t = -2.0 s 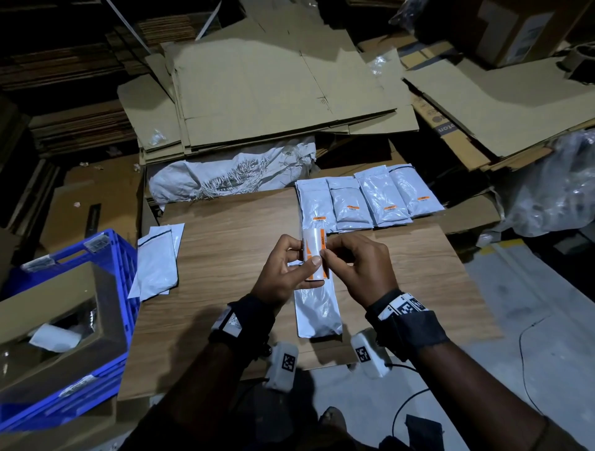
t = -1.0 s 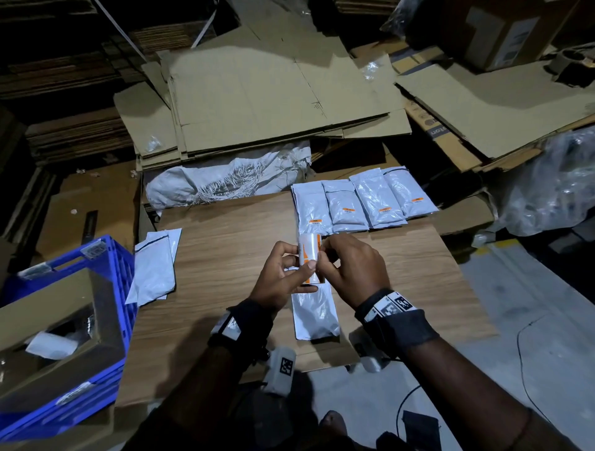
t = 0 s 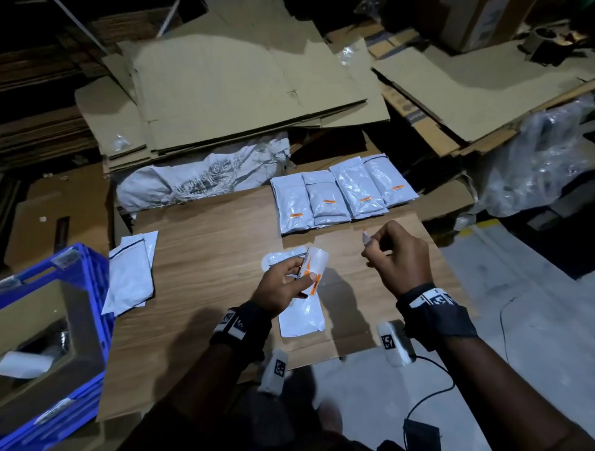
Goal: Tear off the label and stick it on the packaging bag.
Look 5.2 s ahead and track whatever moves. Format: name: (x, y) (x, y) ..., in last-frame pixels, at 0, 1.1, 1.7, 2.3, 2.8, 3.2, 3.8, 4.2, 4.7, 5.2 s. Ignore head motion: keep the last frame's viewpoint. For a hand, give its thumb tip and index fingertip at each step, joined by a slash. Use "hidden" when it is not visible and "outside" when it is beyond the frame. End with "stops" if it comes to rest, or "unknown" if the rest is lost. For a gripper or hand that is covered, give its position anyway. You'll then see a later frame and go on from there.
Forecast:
roll of orange and white labels: (313, 269) (377, 270) stops
small orange and white label: (366, 239) (414, 267) (368, 252) (293, 269) (286, 267) (294, 270) (295, 279) (302, 294) (301, 310) (301, 312)
left hand: (314, 274)/(313, 265) (385, 278)/(377, 264) (342, 277)/(343, 262) (287, 267)/(287, 263) (282, 268)/(283, 263) (289, 272)/(288, 265) (295, 279)/(290, 280) (296, 298)/(293, 298) (293, 316)/(292, 320) (301, 313)/(290, 319)
right hand: (370, 239)/(377, 246) (422, 267)/(413, 266) (370, 255)/(368, 255) (299, 268)/(299, 262) (293, 266)/(301, 275) (303, 279)/(308, 282) (303, 277)/(307, 278) (312, 298)/(305, 294) (306, 316)/(311, 302) (307, 314)/(318, 305)

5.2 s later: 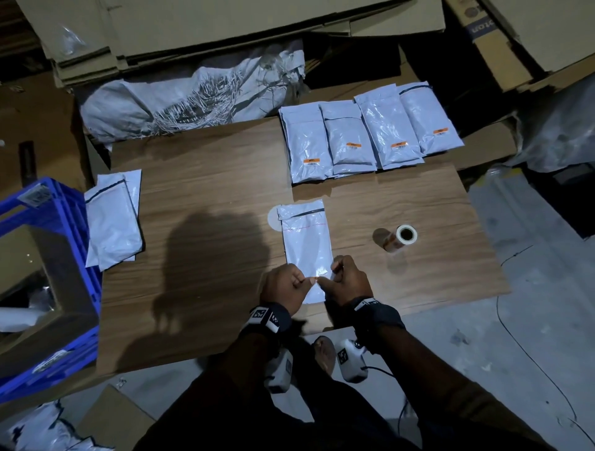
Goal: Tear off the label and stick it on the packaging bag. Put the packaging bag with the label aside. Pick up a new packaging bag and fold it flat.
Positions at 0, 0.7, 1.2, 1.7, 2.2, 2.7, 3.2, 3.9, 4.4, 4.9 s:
white packaging bag: (307, 247) (306, 249) (298, 257) (291, 235) (297, 159) (383, 126) (393, 124) stops
small orange and white label: (314, 279) (407, 138) stops
left hand: (314, 279)/(301, 285) (300, 284)/(285, 284) (296, 290)/(292, 295) (285, 262)/(281, 265) (286, 195)/(282, 186) (382, 157)/(382, 142) (399, 153)/(393, 136) (373, 146)/(370, 138) (204, 207)/(206, 199) (117, 247)/(102, 237)
right hand: (320, 280)/(333, 270) (328, 280)/(340, 270) (322, 282)/(328, 281) (311, 255)/(320, 239) (313, 183)/(321, 162) (406, 146)/(413, 129) (418, 146)/(418, 130) (413, 117)/(411, 108) (215, 182)/(217, 178) (116, 247)/(122, 232)

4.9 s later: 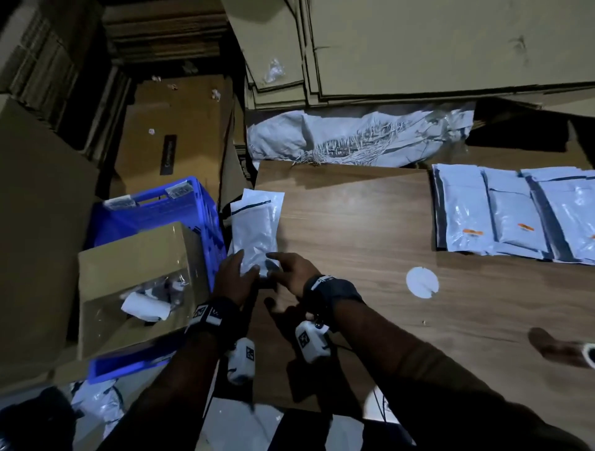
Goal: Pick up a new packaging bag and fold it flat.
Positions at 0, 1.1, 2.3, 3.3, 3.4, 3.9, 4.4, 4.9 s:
white packaging bag: (253, 236) (402, 338) (419, 351) (415, 351) (416, 352) (419, 365) (443, 328) (433, 333)
left hand: (256, 267)/(241, 251) (346, 335)/(344, 338) (412, 340)/(408, 308) (409, 342)/(402, 310) (408, 347)/(397, 313) (384, 348)/(388, 310) (388, 334)/(397, 329) (418, 325)/(420, 297)
right hand: (268, 273)/(269, 256) (452, 374)/(451, 365) (432, 347)/(433, 314) (419, 343)/(423, 312) (427, 347)/(431, 317) (459, 353)/(455, 326) (470, 364)/(475, 349) (443, 330)/(439, 301)

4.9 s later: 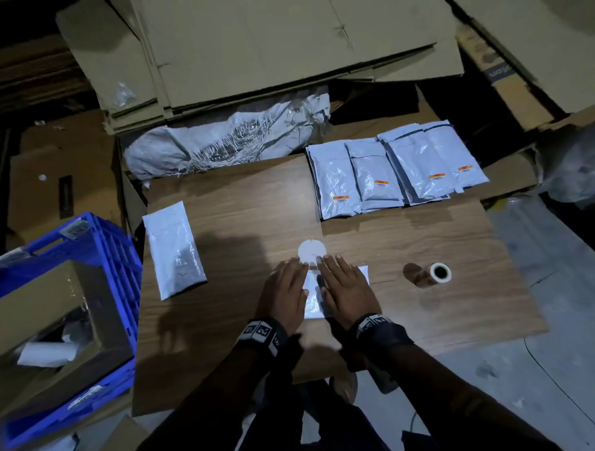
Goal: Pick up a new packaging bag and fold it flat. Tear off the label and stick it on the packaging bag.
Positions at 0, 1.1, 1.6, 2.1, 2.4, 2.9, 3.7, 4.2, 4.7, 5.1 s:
roll of orange and white labels: (434, 274) (434, 274) (434, 274) (434, 274) (434, 274) (434, 273) (423, 272) (421, 277) (421, 280) (423, 282)
white packaging bag: (314, 293) (318, 294) (321, 292) (339, 283) (341, 282) (343, 274) (334, 267) stops
left hand: (303, 290)/(304, 266) (305, 295)/(304, 270) (292, 304)/(291, 296) (330, 319)/(325, 297) (338, 317)/(333, 293) (386, 303)/(382, 288) (425, 280)/(417, 264) (421, 279)/(415, 265) (426, 279)/(417, 268) (428, 281)/(423, 274)
right hand: (326, 288)/(322, 264) (326, 295)/(328, 269) (360, 309)/(352, 275) (381, 330)/(375, 312) (395, 317)/(386, 301) (432, 289)/(425, 263) (438, 275)/(433, 251) (449, 271)/(438, 255) (442, 281)/(439, 263) (441, 278)/(441, 277)

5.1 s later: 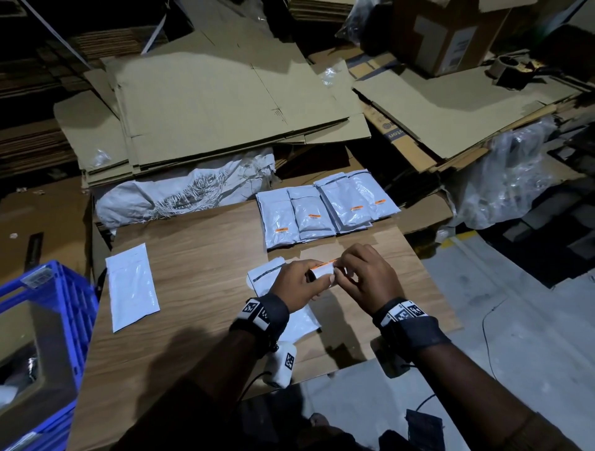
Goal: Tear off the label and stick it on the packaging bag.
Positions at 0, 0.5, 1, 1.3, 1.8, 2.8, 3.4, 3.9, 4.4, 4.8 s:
roll of orange and white labels: (322, 272) (325, 275) (327, 274) (324, 273) (326, 276) (359, 296) (364, 303) stops
small orange and white label: hidden hidden hidden hidden (343, 266) (412, 297) (374, 281) (318, 285) (291, 302) (288, 302)
left hand: (331, 275)/(330, 272) (333, 276)/(329, 273) (336, 278)/(333, 274) (332, 275)/(330, 272) (332, 280)/(328, 275) (368, 307)/(358, 295) (348, 298)/(347, 282) (319, 283)/(317, 279) (291, 306)/(289, 309) (286, 305)/(283, 312)
right hand: (336, 269)/(339, 270) (345, 269)/(344, 267) (342, 270)/(347, 273) (340, 272)/(341, 271) (347, 267)/(350, 270) (412, 298)/(419, 306) (381, 290)/(382, 290) (328, 291)/(322, 290) (302, 304)/(303, 306) (299, 302)/(298, 304)

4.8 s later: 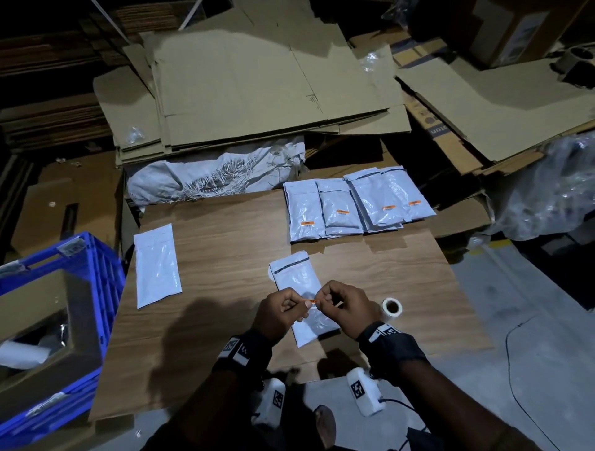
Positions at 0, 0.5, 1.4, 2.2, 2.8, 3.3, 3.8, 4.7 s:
small orange and white label: (311, 301) (319, 309) (315, 321) stops
left hand: (308, 303)/(305, 311) (312, 314)/(307, 321) (309, 325)/(301, 331) (314, 322)/(292, 333) (315, 320)/(291, 333) (309, 325)/(293, 334) stops
right hand: (323, 302)/(322, 305) (328, 309)/(325, 305) (325, 319)/(326, 322) (324, 321)/(329, 315) stops

